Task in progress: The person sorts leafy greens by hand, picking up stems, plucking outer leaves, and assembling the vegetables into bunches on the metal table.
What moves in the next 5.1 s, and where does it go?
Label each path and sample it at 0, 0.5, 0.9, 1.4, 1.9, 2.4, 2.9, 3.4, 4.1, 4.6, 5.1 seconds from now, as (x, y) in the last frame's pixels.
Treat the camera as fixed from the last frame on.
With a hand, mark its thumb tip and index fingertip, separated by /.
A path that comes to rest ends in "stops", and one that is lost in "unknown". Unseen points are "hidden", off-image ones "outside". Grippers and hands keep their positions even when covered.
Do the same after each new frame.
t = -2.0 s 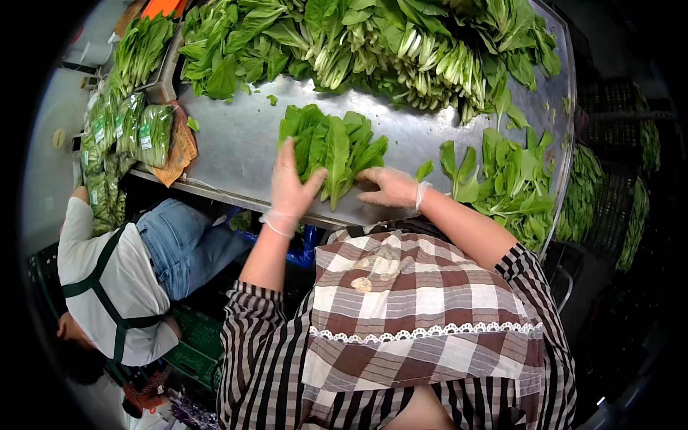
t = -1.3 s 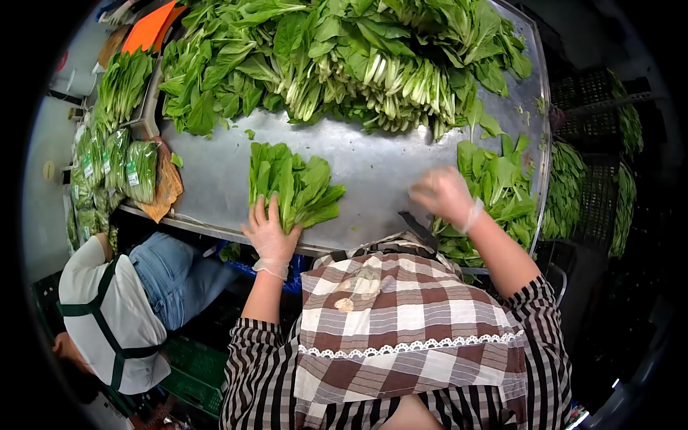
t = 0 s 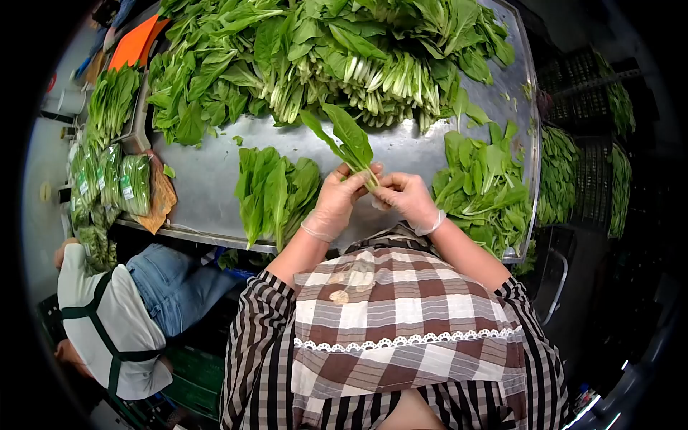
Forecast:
bunch of leafy greens: (349, 145) (306, 156) (298, 156) (295, 132) (298, 144) (314, 138) (304, 143) (319, 160) (325, 202) (324, 195) (316, 188)
left hand: (366, 172)/(368, 161) (332, 166)/(331, 154) (329, 163)/(334, 154) (325, 132)/(330, 126) (334, 145)/(331, 137) (339, 146)/(343, 139) (326, 162)/(332, 148) (339, 188)/(336, 170) (296, 229)/(279, 212) (335, 241)/(322, 206) (303, 224)/(287, 195)
right hand: (375, 188)/(376, 191) (385, 204)/(381, 204) (341, 71)/(338, 83) (346, 119)/(349, 124) (355, 79)/(371, 89) (358, 159)/(377, 163) (342, 134)/(342, 137) (348, 205)/(353, 209) (362, 224)/(369, 224) (356, 208)/(361, 206) (364, 188)/(365, 187)

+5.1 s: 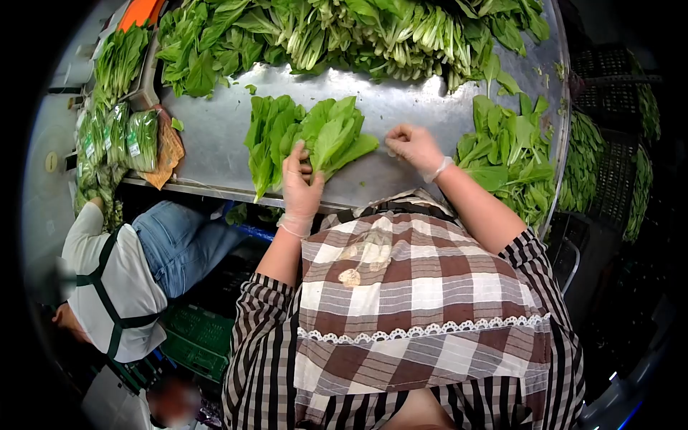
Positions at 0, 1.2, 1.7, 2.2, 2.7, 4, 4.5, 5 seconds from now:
bunch of leafy greens: (334, 137) (329, 141) (336, 139) (337, 140) (330, 141) (296, 144) stops
bunch of leafy greens: hidden hidden hidden hidden hidden hidden (409, 52) (362, 84)
small green leaf: hidden (351, 189) (368, 197) (443, 174) hidden hidden hidden hidden
left hand: (318, 175)/(302, 143) (312, 171)/(302, 161) (319, 167)/(310, 165) (316, 168)/(308, 166) (325, 187)/(312, 172) (387, 154)/(387, 139) (373, 104)/(380, 101) (371, 94)/(380, 92)
right hand: (387, 141)/(388, 141) (357, 199)/(368, 192) (362, 187)/(375, 190) (453, 182)/(462, 175) (366, 157)/(375, 164) (420, 46)/(409, 52) (398, 79)/(395, 89) (420, 39)/(411, 45)

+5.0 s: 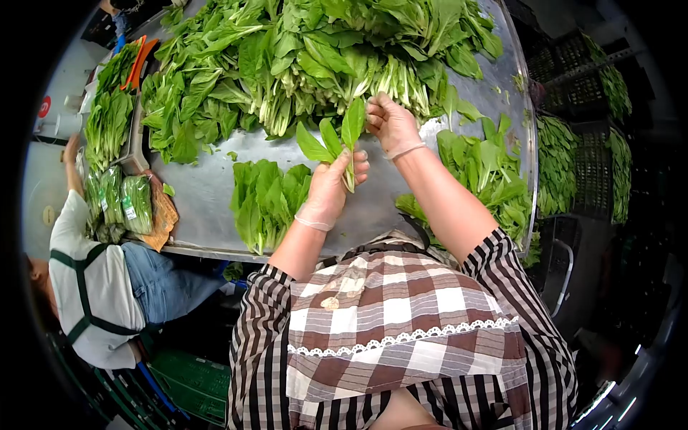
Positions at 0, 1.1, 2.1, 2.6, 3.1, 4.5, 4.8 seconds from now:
bunch of leafy greens: (338, 143) (322, 143) (332, 144) (335, 145) (327, 152) (371, 157) (396, 170)
leafy green stem: hidden (368, 104) (375, 130) (370, 131) (372, 144) (471, 197) (532, 218)
left hand: (345, 151)/(354, 148) (344, 165)/(337, 154) (354, 170)/(344, 158) (357, 173)/(346, 161) (349, 178)/(342, 164) (390, 184)/(382, 176) (407, 196)/(400, 187)
right hand: (381, 93)/(374, 100) (362, 160)/(362, 167) (365, 182)/(362, 187) (359, 190)/(362, 188) (361, 186)/(358, 182) (443, 217)/(440, 205) (522, 232)/(522, 226)

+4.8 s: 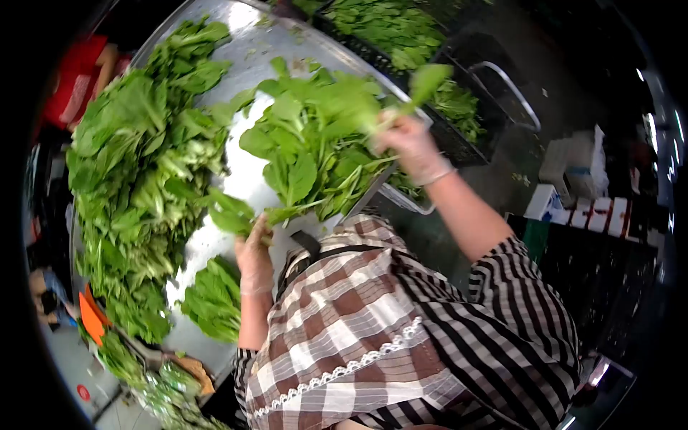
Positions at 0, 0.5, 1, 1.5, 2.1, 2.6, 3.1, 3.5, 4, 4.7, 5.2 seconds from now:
bunch of leafy greens: (234, 214) (235, 215) (206, 257) (157, 255) (158, 240) (182, 261) (210, 243) (205, 243) (211, 267) (199, 252) (201, 261)
loose green leaf: hidden (174, 198) (177, 196) (200, 200) hidden hidden hidden hidden hidden hidden hidden
leafy green stem: hidden hidden hidden hidden (152, 194) (188, 206) (356, 37) hidden hidden hidden hidden
leafy green stem: hidden hidden hidden hidden hidden hidden hidden hidden (157, 187) (198, 213) (209, 228)
left hand: (261, 220)/(255, 216) (254, 218)/(251, 210) (220, 256)/(221, 250) (169, 242)/(171, 242) (173, 227)/(174, 225) (194, 252)/(199, 245) (219, 239)/(228, 230) (221, 236)/(228, 228) (214, 257)/(230, 241) (226, 237)/(221, 229) (232, 243)/(227, 236)
right hand: (379, 131)/(376, 125) (408, 111)/(404, 108) (213, 209)/(212, 190) (259, 203)/(259, 189) (175, 228)/(182, 224) (217, 240)/(219, 242) (341, 82)/(339, 78) (371, 80)/(369, 74) (164, 187)/(174, 190) (243, 237)/(250, 240) (245, 235)/(245, 238)

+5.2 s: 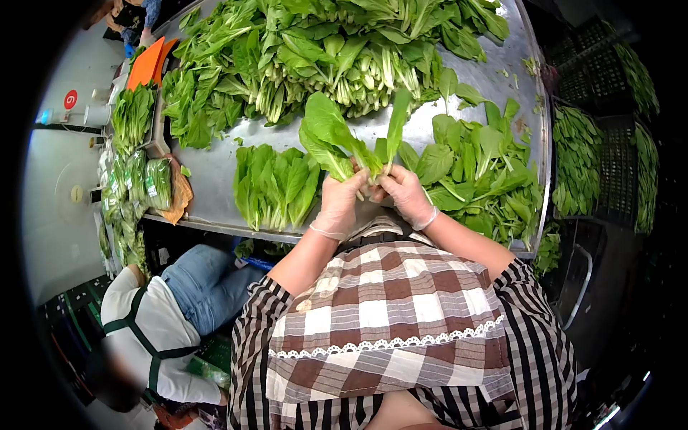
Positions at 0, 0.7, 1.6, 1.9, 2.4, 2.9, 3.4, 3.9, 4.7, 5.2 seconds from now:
bunch of leafy greens: (324, 150) (351, 156) (328, 156) (331, 146) (337, 147) (344, 147) (353, 150) (343, 153) (325, 155) (322, 149)
leafy green stem: (360, 140) (576, 195) hidden hidden hidden hidden hidden hidden hidden hidden
leafy green stem: hidden hidden (392, 61) (366, 111) (377, 134) (389, 142) (417, 154) (420, 149) hidden hidden
leafy green stem: hidden hidden hidden hidden hidden hidden hidden hidden (365, 58) (379, 101)
left hand: (367, 171)/(365, 160) (377, 171)/(375, 163) (355, 167)/(359, 163) (367, 159)/(366, 152) (374, 169)/(370, 164) (371, 172)/(373, 161) (378, 179)/(376, 164) (377, 178)/(374, 163) (353, 173)/(353, 164) (359, 165)/(353, 158)
right hand: (379, 177)/(373, 177) (545, 205)/(543, 204) (389, 87)/(400, 90) (387, 159)/(390, 159) (386, 181)/(387, 182) (382, 191)/(381, 186) (381, 192)/(386, 181) (391, 184)/(393, 181) (369, 73)/(382, 75) (391, 139)/(390, 135)

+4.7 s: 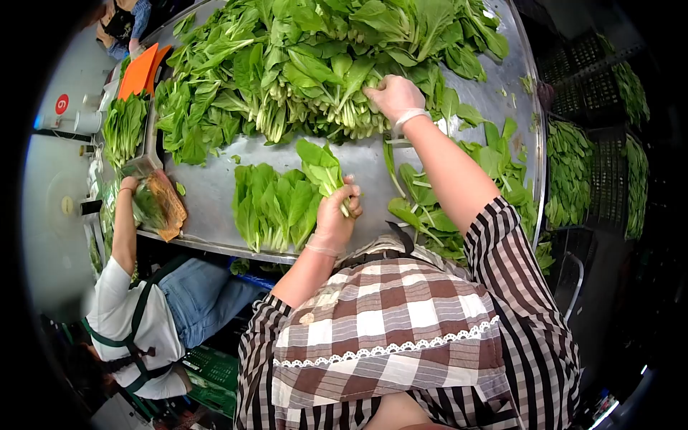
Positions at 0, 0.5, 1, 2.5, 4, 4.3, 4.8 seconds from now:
bunch of leafy greens: (323, 171) (321, 165) (319, 170) (344, 170) (314, 176) (314, 177) (324, 175)
leafy green stem: (365, 75) (378, 119) (398, 145) (392, 164) hidden hidden hidden
left hand: (350, 189)/(350, 180) (357, 182)/(351, 174) (357, 185)/(349, 178) (380, 201)/(378, 187) (342, 184)/(343, 183) (338, 183)/(341, 185) (355, 189)/(353, 187)
right hand: (369, 90)/(380, 93) (389, 157)/(388, 153) (409, 182)/(407, 180) (391, 197)/(391, 188) (400, 189)/(396, 189) (402, 212)/(399, 207) (371, 107)/(381, 105)

